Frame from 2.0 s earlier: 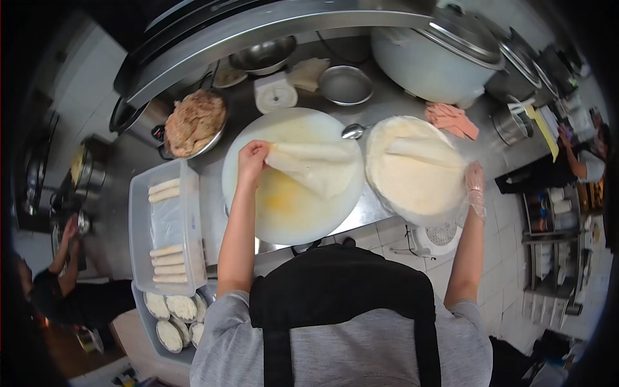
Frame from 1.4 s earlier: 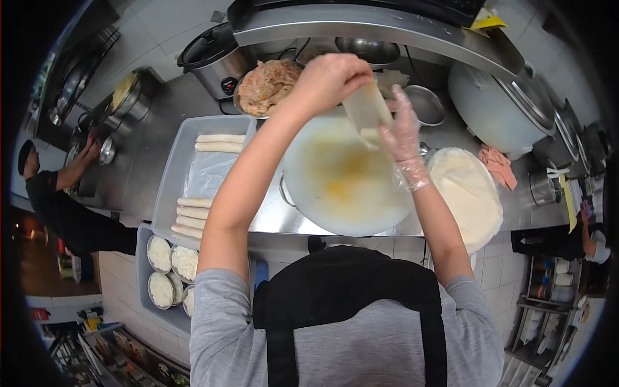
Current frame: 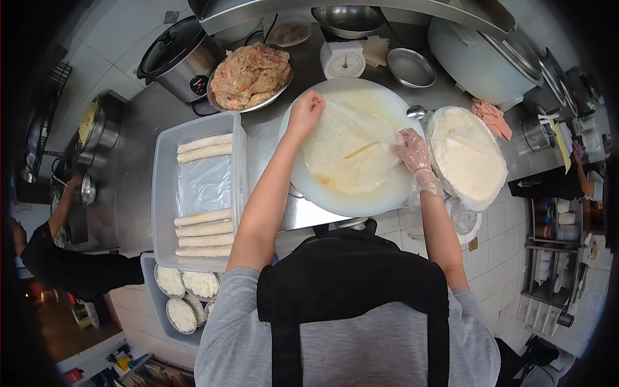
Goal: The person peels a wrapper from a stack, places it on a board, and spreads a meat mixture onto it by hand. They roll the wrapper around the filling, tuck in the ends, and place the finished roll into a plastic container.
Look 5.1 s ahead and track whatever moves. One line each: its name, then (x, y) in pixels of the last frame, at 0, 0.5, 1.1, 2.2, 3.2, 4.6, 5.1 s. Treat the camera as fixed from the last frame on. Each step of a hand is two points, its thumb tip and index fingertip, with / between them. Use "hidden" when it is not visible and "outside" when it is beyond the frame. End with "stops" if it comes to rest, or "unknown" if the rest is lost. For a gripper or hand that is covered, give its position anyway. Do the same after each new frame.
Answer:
thin round pastry wrapper: (353, 150) (386, 128) (366, 142) (390, 131) (376, 43) (373, 47) (373, 47)
left hand: (323, 105)/(320, 104) (358, 103)/(373, 97) (334, 127)/(337, 111) (373, 125)/(371, 136) (387, 50)/(380, 44) (452, 145)/(447, 124) (454, 149)/(445, 126)
right hand: (393, 148)/(398, 135) (437, 131)/(439, 117) (412, 144)/(417, 133) (404, 150)/(404, 140) (504, 175)/(512, 169) (456, 147)/(458, 145) (460, 148)/(459, 148)

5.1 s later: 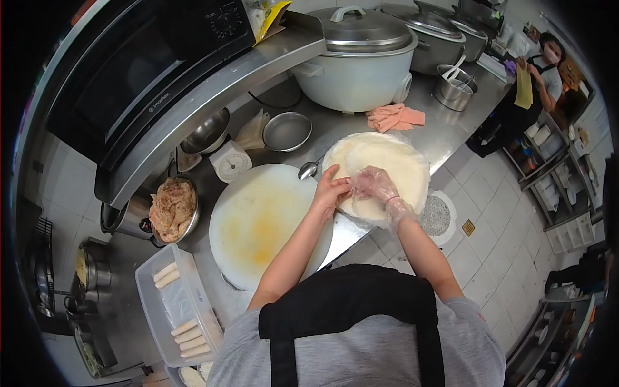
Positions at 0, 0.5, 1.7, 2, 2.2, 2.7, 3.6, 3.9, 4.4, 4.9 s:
thin round pastry wrapper: (379, 166) (378, 179) (411, 174) (438, 169) (454, 164) (482, 160) (264, 234) (275, 244) (257, 230) (259, 238)
left hand: (350, 185)/(337, 166) (355, 179)/(357, 170) (346, 164)/(343, 166) (346, 164)/(345, 166) (347, 160)/(346, 162) (339, 158)/(337, 160) (193, 251)/(225, 232) (260, 250)/(254, 225) (229, 245)/(225, 228) (231, 253)/(226, 241)
right hand: (355, 179)/(356, 179) (377, 179)/(376, 179) (462, 151)/(459, 150) (481, 151)/(478, 145) (492, 148)/(490, 141) (513, 150)/(512, 146) (327, 200)/(300, 185) (288, 202)/(281, 185) (310, 173)/(282, 195) (290, 222)/(287, 202)

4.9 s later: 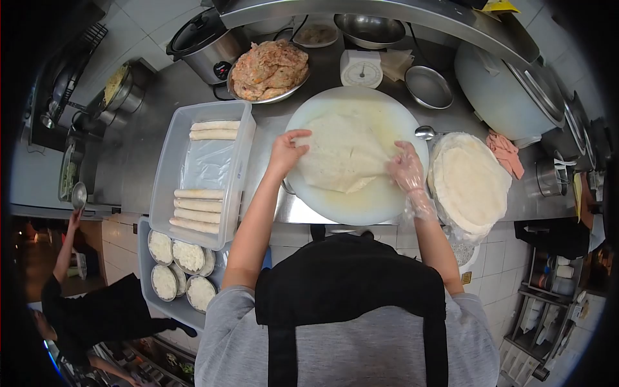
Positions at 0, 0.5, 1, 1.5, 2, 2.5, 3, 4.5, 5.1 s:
thin round pastry wrapper: (345, 155) (362, 162) (392, 83) (412, 143) (354, 175) (346, 174) (347, 175) (358, 170) (351, 175)
left hand: (306, 150)/(309, 135) (355, 142)/(378, 117) (345, 75)/(349, 60) (358, 99)/(408, 104) (293, 133)/(315, 136) (302, 173)/(289, 146) (308, 186)/(312, 168) (346, 214)/(348, 188) (334, 216)/(344, 208)
right hand: (386, 164)/(395, 144) (389, 138)/(398, 99) (433, 78)/(430, 76) (466, 123)/(466, 124) (407, 181)/(410, 173) (395, 170)/(398, 160) (388, 165)/(394, 158) (386, 206)/(386, 196) (380, 154)/(389, 147)

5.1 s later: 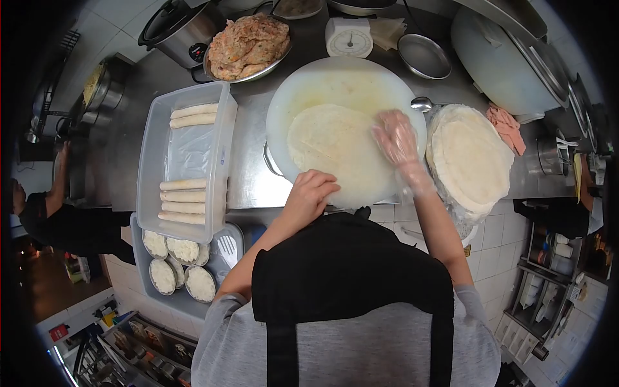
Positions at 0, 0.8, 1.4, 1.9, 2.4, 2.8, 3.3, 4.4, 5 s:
thin round pastry wrapper: (342, 153) (306, 152) (337, 130) (352, 143) (350, 123) (352, 114) (416, 96) (390, 28) (390, 28)
thin round pastry wrapper: hidden hidden hidden hidden hidden hidden (491, 162) (481, 160) (505, 169)
left hand: (326, 198)/(337, 189) (244, 115)/(246, 120) (258, 125)/(302, 112) (312, 161)/(305, 135) (291, 141)/(298, 127) (340, 136)/(341, 124) (403, 78)/(419, 84) (435, 64)/(438, 58) (454, 163)/(451, 151)
right hand: (373, 129)/(382, 121) (332, 121)/(319, 104) (385, 129)/(384, 103) (392, 155)/(404, 131) (411, 133)/(400, 127) (380, 130)/(382, 124) (416, 122)/(422, 108) (469, 187)/(475, 173) (522, 156)/(521, 154)

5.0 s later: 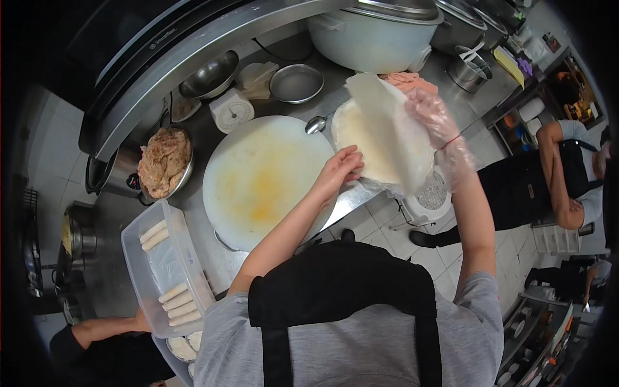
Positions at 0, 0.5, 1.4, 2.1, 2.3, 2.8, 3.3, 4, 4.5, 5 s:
thin round pastry wrapper: (392, 131) (362, 150) (249, 198) (272, 189) stops
portion of meat filling: hidden hidden hidden hidden hidden hidden (178, 132) (183, 127) (190, 93) (207, 83)
left hand: (357, 156)/(356, 147) (327, 156)/(331, 144) (288, 257)/(292, 238) (225, 202)/(218, 191) (220, 214)/(209, 205) (222, 284)/(216, 277) (219, 283)/(212, 274) (225, 282)/(219, 274) (238, 267)/(232, 256) (239, 266)/(235, 256)
right hand: (407, 104)/(406, 103) (397, 92)/(389, 92) (296, 143)/(296, 137) (310, 161)/(317, 156) (229, 151)/(232, 138) (166, 161)/(156, 137) (169, 128)/(164, 122) (179, 131)/(175, 123) (183, 82)/(179, 81) (197, 76)/(195, 61)

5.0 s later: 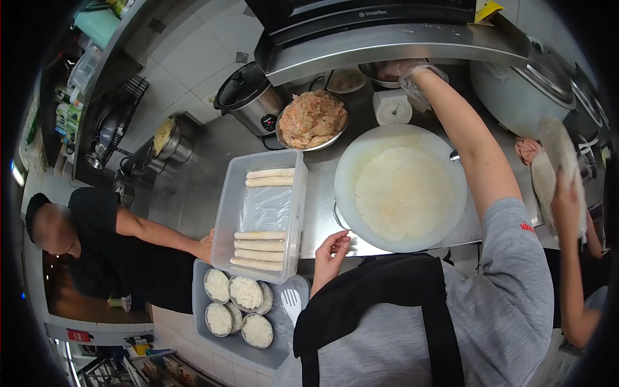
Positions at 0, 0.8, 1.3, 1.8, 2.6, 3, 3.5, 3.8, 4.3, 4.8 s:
portion of meat filling: (389, 73) (391, 74) (394, 72) (441, 80) (399, 197) (402, 196) (395, 197) (394, 198) stops
left hand: (348, 243)/(348, 232) (361, 238)/(361, 226) (363, 238)/(362, 226) (366, 237)/(364, 225) (397, 250)/(390, 232) (413, 251)/(410, 236) (412, 254)/(408, 239) stops
right hand: (383, 62)/(382, 48) (402, 53)/(397, 45) (382, 47)/(372, 41) (442, 72)/(427, 68) (392, 212)/(391, 196) (407, 215)/(402, 187) (394, 212)/(388, 187) (391, 207)/(384, 185) (407, 216)/(394, 191) (396, 203)/(391, 183)

